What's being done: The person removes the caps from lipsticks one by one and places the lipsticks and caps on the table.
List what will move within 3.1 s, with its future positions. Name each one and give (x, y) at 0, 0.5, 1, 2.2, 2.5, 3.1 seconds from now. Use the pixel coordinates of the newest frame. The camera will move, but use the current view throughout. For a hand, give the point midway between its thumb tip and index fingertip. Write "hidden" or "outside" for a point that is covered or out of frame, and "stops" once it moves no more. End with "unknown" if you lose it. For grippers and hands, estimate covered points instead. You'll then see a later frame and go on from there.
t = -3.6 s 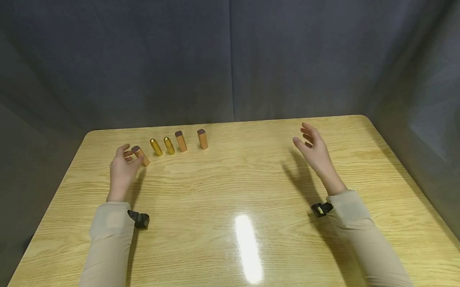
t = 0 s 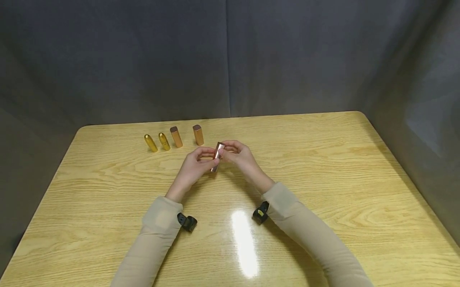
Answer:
rose-gold lipstick body with red tip: (214, 165) (218, 164) (219, 162) (224, 163) stops
rose-gold lipstick cap: (218, 149) (221, 147) (222, 145) (230, 142) (234, 141) (242, 135)
left hand: (219, 154) (222, 154) (223, 152) (229, 151) (230, 155) (226, 155)
right hand: (222, 147) (223, 147) (225, 144) (232, 142) (235, 139) (244, 133)

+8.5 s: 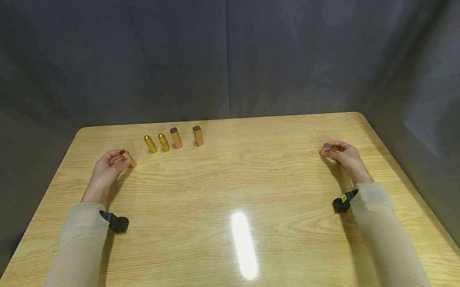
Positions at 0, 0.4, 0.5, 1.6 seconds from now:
left hand: (136, 154) (131, 151) (129, 149) (143, 135)
right hand: (319, 149) (320, 148) (320, 148) (316, 130)

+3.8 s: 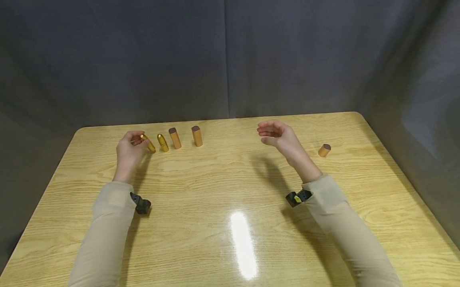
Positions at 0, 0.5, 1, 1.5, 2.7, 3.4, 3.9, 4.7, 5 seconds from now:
gold lipstick body: (151, 147) (156, 139) (169, 144) (187, 150) (209, 163) (214, 163) (218, 161) stops
gold bullet-shaped lipstick cap: (144, 139) (146, 130) (164, 131) (183, 137) (209, 149) (219, 150) (221, 146) stops
left hand: (152, 136) (152, 128) (170, 129) (188, 135) (212, 152) (219, 155) (221, 156) stops
right hand: (260, 133) (254, 133) (250, 131) (241, 134) (226, 143) (221, 150) (223, 147) stops

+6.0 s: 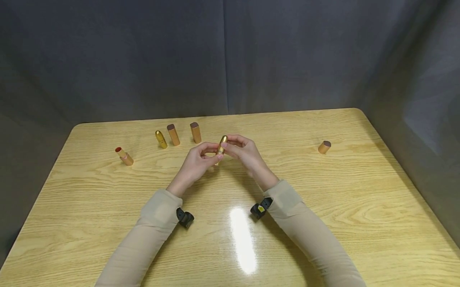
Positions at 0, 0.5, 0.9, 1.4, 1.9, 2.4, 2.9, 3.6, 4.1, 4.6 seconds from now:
gold lipstick body: (218, 157) (220, 159) (213, 158) (204, 155) (198, 154) (187, 152) (176, 153) (163, 151) (153, 148) (140, 147)
gold bullet-shaped lipstick cap: (224, 141) (227, 139) (231, 136) (235, 134) (240, 133) (249, 132) (261, 130) (283, 128) (305, 128) (321, 130)
left hand: (224, 150) (224, 152) (217, 150) (208, 146) (201, 145) (191, 144) (181, 143) (168, 142) (158, 140) (145, 139)
right hand: (226, 141) (229, 138) (233, 134) (237, 131) (242, 130) (250, 130) (260, 128) (280, 126) (300, 126) (317, 128)

